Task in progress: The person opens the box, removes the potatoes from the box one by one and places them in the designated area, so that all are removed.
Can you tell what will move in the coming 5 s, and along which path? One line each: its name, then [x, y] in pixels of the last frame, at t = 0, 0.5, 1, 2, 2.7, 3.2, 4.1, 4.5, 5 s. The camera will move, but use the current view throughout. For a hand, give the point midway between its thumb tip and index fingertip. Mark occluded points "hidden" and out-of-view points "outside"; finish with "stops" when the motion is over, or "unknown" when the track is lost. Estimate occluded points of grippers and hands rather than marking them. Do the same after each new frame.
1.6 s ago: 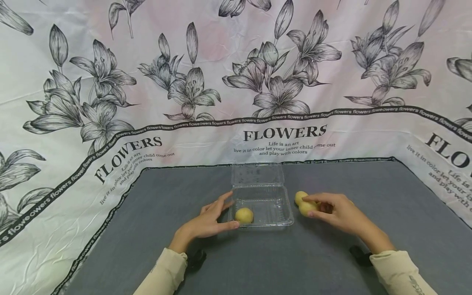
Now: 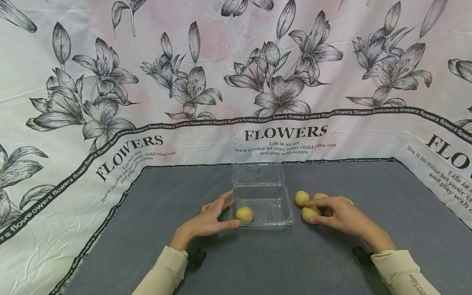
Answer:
right hand: [310, 212] [307, 205] [287, 201] [257, 208] [247, 211] [244, 213] [243, 213] [244, 213] [248, 209]

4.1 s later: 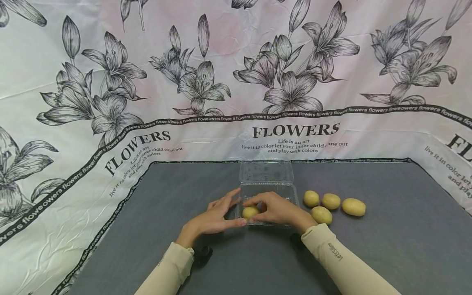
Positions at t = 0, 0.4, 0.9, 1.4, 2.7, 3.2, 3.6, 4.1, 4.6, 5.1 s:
yellow potato: [251, 214] [252, 213] [256, 210] [263, 205] [283, 202] [290, 202] [296, 203] [305, 202] [315, 204] [324, 207]
right hand: [250, 212] [251, 212] [255, 209] [262, 205] [283, 201] [290, 202] [296, 201] [305, 202] [314, 202] [324, 204]

